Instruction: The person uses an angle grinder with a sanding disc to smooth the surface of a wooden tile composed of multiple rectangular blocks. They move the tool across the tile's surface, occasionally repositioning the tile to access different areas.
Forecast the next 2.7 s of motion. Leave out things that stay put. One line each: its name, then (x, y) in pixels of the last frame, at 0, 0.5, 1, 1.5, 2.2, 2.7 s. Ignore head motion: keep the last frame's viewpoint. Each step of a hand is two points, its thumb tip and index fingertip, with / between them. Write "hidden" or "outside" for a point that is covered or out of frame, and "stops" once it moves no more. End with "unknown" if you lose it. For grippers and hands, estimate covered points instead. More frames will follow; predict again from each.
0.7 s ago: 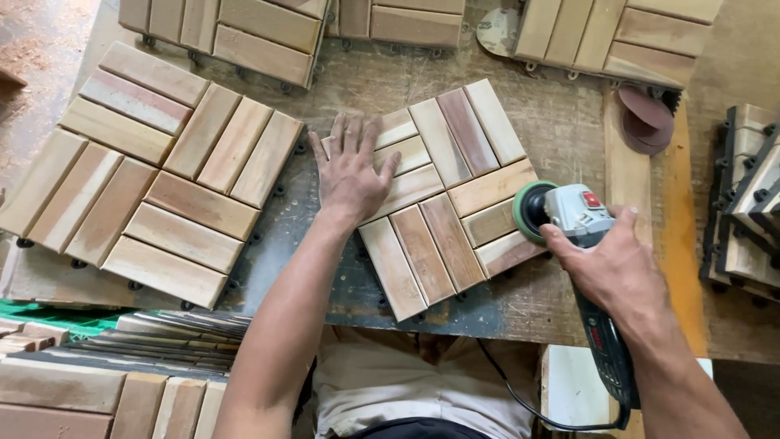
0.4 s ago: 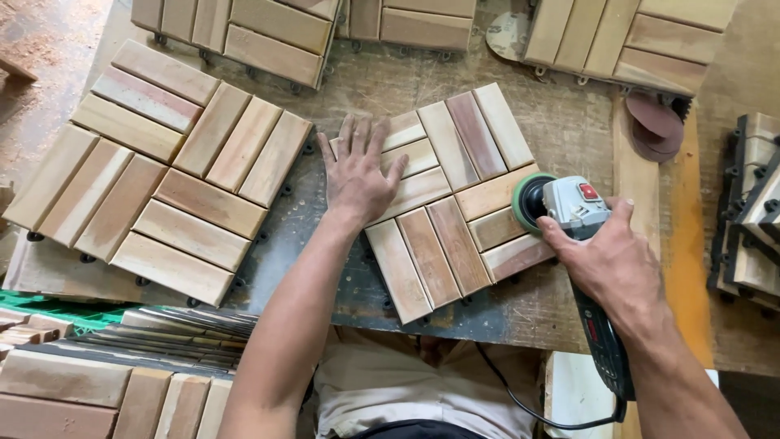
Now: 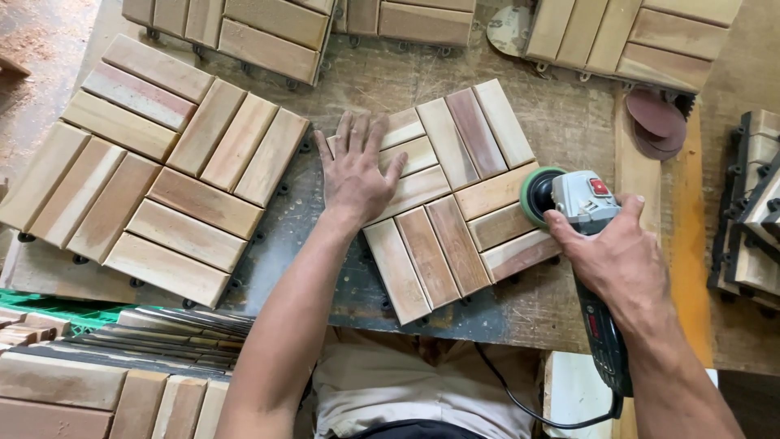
angle grinder with green sanding disc: (592, 241) (605, 244) (599, 248) (619, 303) (480, 337) (605, 295)
right hand: (550, 213)/(615, 204) (566, 212)/(635, 210) (559, 217)/(626, 209) (584, 284)/(643, 271) (442, 346)/(495, 294) (567, 275)/(631, 262)

